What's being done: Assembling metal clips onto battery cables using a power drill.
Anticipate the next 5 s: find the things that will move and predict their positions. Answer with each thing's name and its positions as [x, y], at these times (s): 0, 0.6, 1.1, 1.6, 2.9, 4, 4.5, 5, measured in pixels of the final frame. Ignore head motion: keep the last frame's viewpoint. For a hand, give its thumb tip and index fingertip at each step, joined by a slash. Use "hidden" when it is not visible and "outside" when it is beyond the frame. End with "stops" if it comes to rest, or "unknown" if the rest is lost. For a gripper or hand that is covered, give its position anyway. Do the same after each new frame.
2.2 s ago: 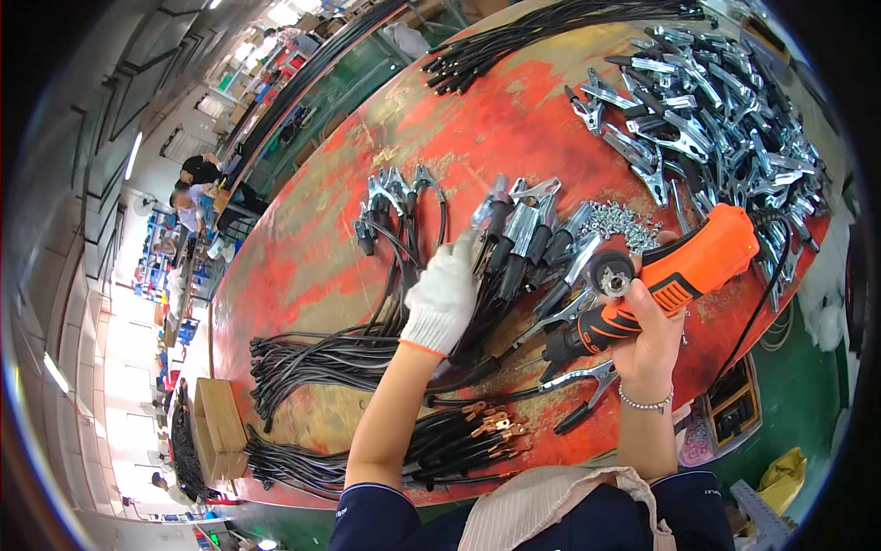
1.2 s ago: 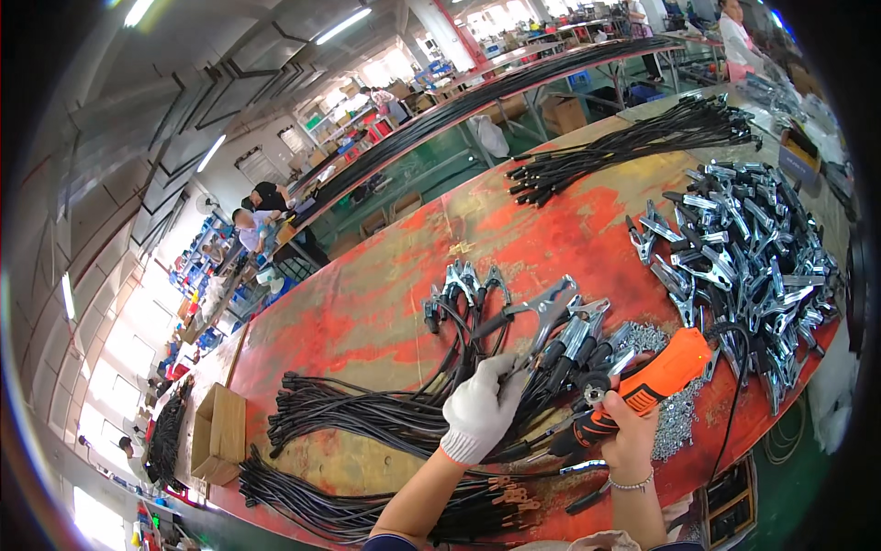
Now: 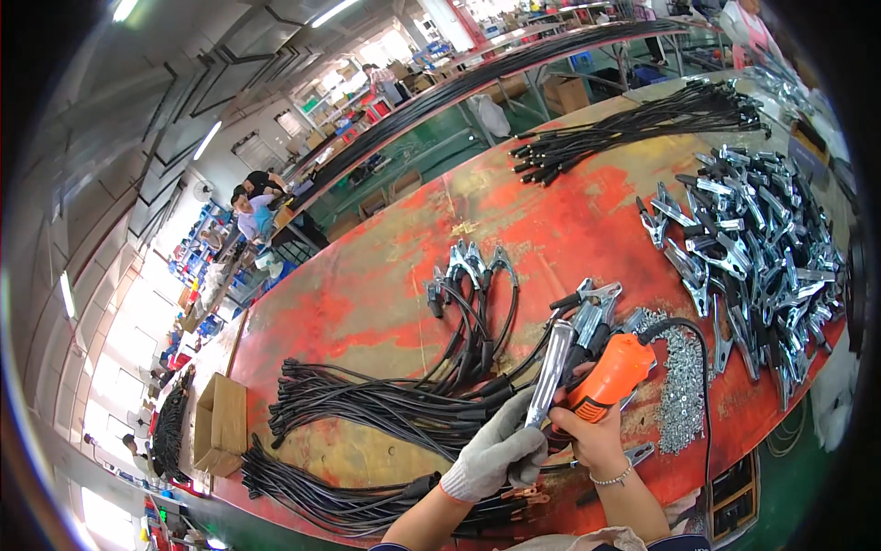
orange power drill: [606, 383] [693, 431] [676, 437] [657, 452] [639, 381] [675, 403] [657, 397] [627, 388]
round black nut holder: hidden hidden hidden hidden [609, 370] [622, 398] [594, 411] hidden
metal clip with black cable: [551, 372] [527, 369] [530, 365] [540, 366] [461, 216] hidden hidden hidden
metal clip with black cable: hidden hidden hidden hidden hidden [586, 406] [562, 363] [574, 375]
left hand: [542, 431]/[547, 396] [532, 423]/[525, 390] [537, 417]/[528, 384] [547, 417]/[536, 385] [472, 270]/[459, 238] [562, 437]/[560, 415] [543, 421]/[543, 402] [548, 435]/[545, 390]
right hand: [551, 416]/[576, 372] [665, 440]/[732, 386] [668, 459]/[761, 398] [626, 469]/[730, 438] [618, 380]/[640, 347] [627, 413]/[663, 366] [603, 422]/[634, 372] [564, 419]/[592, 379]

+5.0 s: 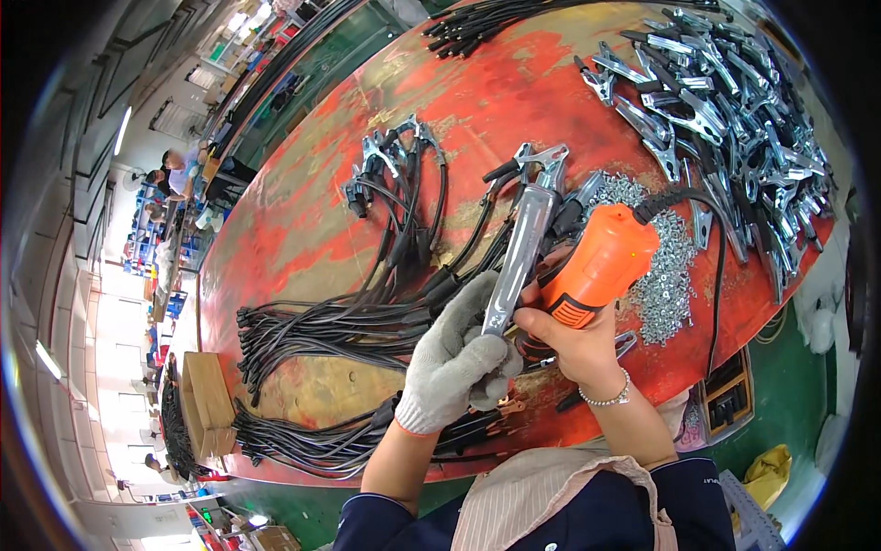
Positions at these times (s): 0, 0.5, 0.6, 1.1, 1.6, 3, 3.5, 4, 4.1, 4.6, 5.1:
orange power drill: [595, 271] [569, 274] [595, 265] [717, 378] [694, 372] [639, 253] [653, 249] [674, 263] [675, 264] [688, 264] [625, 278]
round black nut holder: hidden hidden hidden hidden hidden [581, 247] [607, 244] [631, 250] [631, 251] [633, 255] [559, 298]
metal clip with black cable: [520, 259] [491, 264] [476, 250] [494, 242] [479, 239] [341, 96] hidden hidden hidden hidden hidden
metal clip with black cable: hidden hidden hidden hidden hidden [542, 209] [530, 208] [531, 203] [531, 204] [505, 183] [485, 256]
left hand: [497, 344]/[489, 282] [492, 345]/[498, 296] [487, 324]/[486, 276] [506, 309]/[497, 272] [501, 302]/[484, 265] [381, 176]/[338, 142] [511, 293]/[508, 272] [525, 254]/[496, 275] [523, 251]/[494, 273] [490, 252]/[479, 243] [474, 330]/[474, 313]
right hand: [518, 319]/[546, 262] [508, 325]/[530, 264] [532, 314]/[567, 242] [729, 423]/[797, 376] [687, 414]/[804, 346] [591, 262]/[614, 221] [630, 254]/[648, 217] [651, 260]/[669, 222] [651, 261]/[670, 222] [652, 269]/[673, 225] [576, 309]/[602, 249]

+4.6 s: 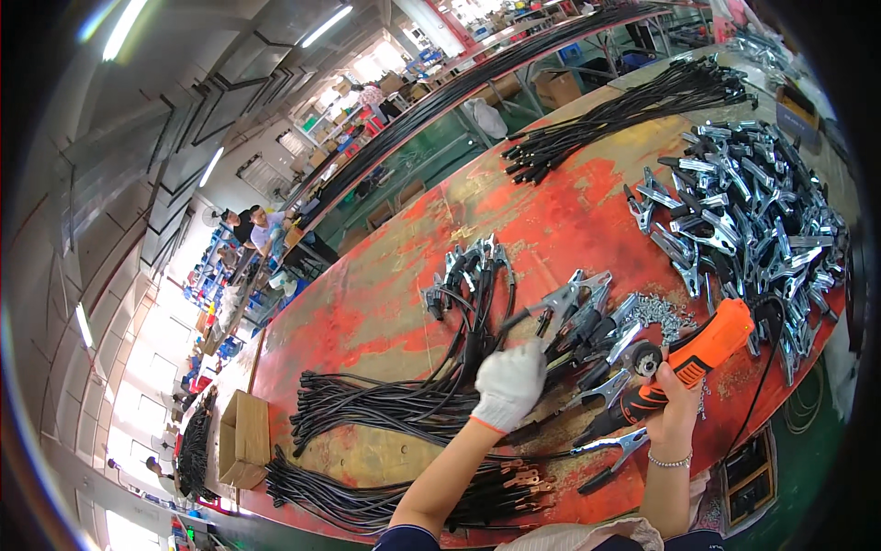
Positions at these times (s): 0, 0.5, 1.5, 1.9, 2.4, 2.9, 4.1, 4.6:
orange power drill: [688, 362] [636, 377] [600, 366] [593, 368] [653, 413] [663, 423] [599, 369] [632, 362]
round black nut holder: [644, 360] [584, 393] [533, 392] hidden hidden hidden hidden [583, 369]
metal clip with black cable: [553, 306] [530, 354] [520, 352] [523, 356] [512, 351] [512, 347] [560, 361] [434, 241]
left hand: [539, 359]/[531, 351] [517, 413]/[519, 401] [514, 413]/[526, 387] [521, 420]/[537, 388] [529, 404]/[524, 376] [530, 399]/[521, 373] [521, 420]/[505, 377] [470, 290]/[453, 260]
right hand: [657, 368]/[680, 333] [595, 400]/[621, 356] [545, 399]/[569, 366] [539, 405]/[559, 367] [643, 426]/[717, 373] [691, 455]/[742, 385] [544, 409]/[569, 368] [593, 380]/[621, 339]

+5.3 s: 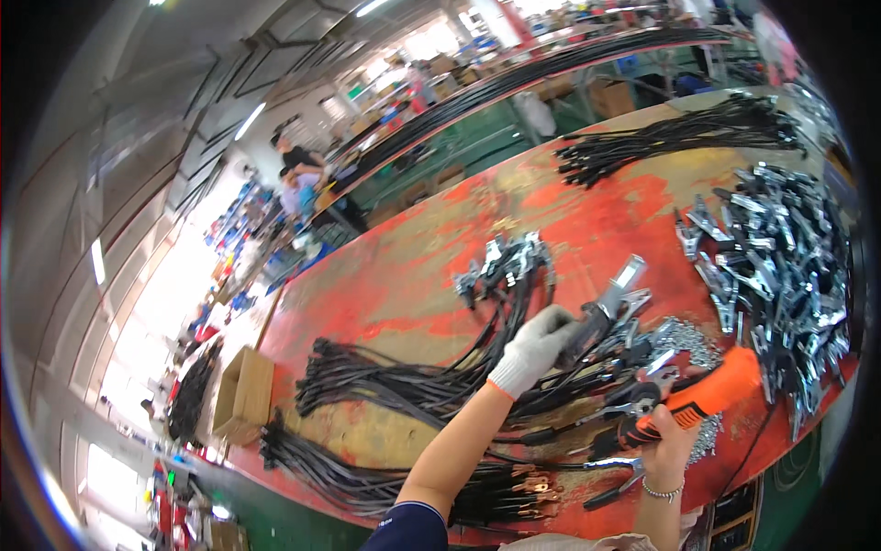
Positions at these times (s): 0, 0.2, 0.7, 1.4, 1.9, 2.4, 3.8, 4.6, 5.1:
orange power drill: [688, 404] [687, 428] [698, 417] [619, 386] [613, 385] [685, 453] [641, 387] [694, 385] [689, 401]
round black nut holder: [643, 399] [645, 425] [666, 410] [550, 410] hidden hidden hidden [646, 373] [669, 380]
metal clip with black cable: [608, 303] [634, 398] [625, 373] [539, 367] [551, 375] [559, 366] [603, 382] [482, 249] hidden
metal clip with black cable: hidden hidden hidden hidden hidden hidden hidden [617, 336] [599, 325]
left hand: [578, 326]/[577, 329] [584, 406]/[580, 403] [578, 411]/[584, 398] [534, 427]/[536, 389] [539, 434]/[551, 397] [561, 417]/[553, 384] [562, 411]/[556, 367] [493, 258]/[471, 238] [583, 344]/[573, 345]
right hand: [652, 415]/[684, 374] [649, 431]/[687, 391] [675, 426]/[696, 386] [563, 413]/[592, 378] [554, 417]/[578, 380] [698, 484]/[768, 422] [586, 414]/[614, 384] [654, 383]/[686, 353] [680, 391]/[696, 371]

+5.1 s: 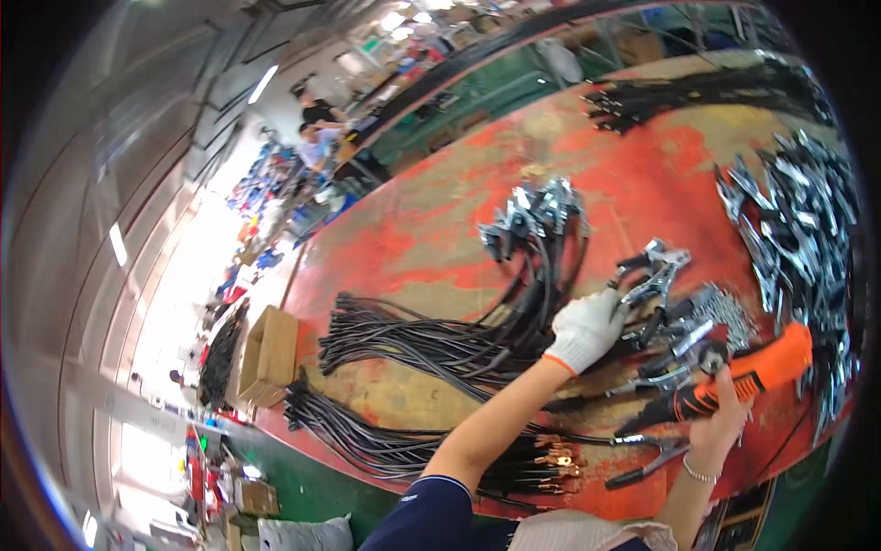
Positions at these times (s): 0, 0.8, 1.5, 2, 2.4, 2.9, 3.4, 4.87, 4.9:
orange power drill: [730, 386] [727, 403] [682, 367] [670, 371] [672, 374] [672, 370] [701, 381] [727, 470] [727, 470]
round black nut holder: [712, 358] [686, 390] hidden hidden hidden hidden hidden hidden hidden
metal clip with black cable: [644, 289] [644, 363] [629, 342] [624, 350] [625, 353] [629, 353] [611, 335] [630, 336] [630, 336]
left hand: [625, 307]/[613, 306] [609, 393]/[614, 375] [597, 410]/[605, 364] [594, 406]/[608, 369] [596, 412]/[612, 371] [601, 411]/[616, 374] [597, 396]/[600, 357] [616, 391]/[613, 356] [617, 390]/[614, 356]
right hand: [722, 373]/[740, 353] [692, 407]/[738, 360] [617, 390]/[648, 358] [610, 394]/[642, 357] [612, 396]/[643, 359] [615, 392]/[646, 356] [642, 394]/[682, 356] [681, 475]/[787, 478] [677, 475]/[783, 480]

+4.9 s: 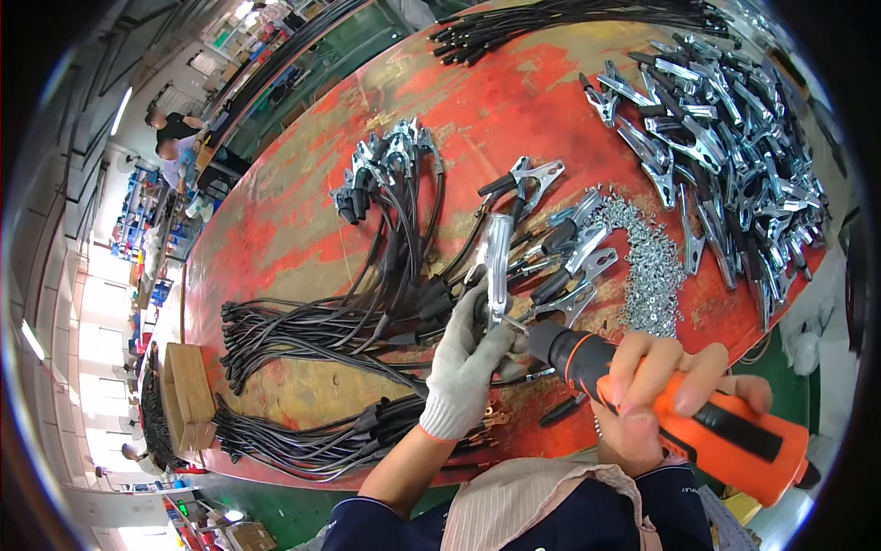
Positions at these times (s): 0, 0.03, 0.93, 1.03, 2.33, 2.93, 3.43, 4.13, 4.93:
orange power drill: [681, 406] [682, 407] [575, 278] [593, 281] [692, 299] [687, 301] [683, 338] [626, 306] [556, 283]
round black nut holder: hidden hidden hidden [531, 291] [642, 291] [647, 285] [621, 334] [549, 320] hidden
metal clip with black cable: [496, 269] [497, 268] [504, 256] [459, 203] hidden hidden hidden hidden hidden
metal clip with black cable: hidden hidden hidden hidden [548, 233] [530, 194] [570, 317] [498, 254] [474, 272]
left hand: [508, 330]/[493, 291] [509, 329]/[495, 291] [484, 341]/[469, 294] [448, 292]/[427, 245] [505, 246]/[504, 233] [529, 220]/[515, 210] [526, 322]/[521, 316] [486, 329]/[483, 327] [469, 348]/[475, 298]
right hand: [619, 424]/[768, 400] [615, 426]/[765, 404] [515, 318]/[542, 273] [538, 307]/[568, 261] [649, 308]/[684, 259] [653, 307]/[687, 260] [631, 348]/[680, 286] [561, 331]/[598, 275] [495, 321]/[518, 274]

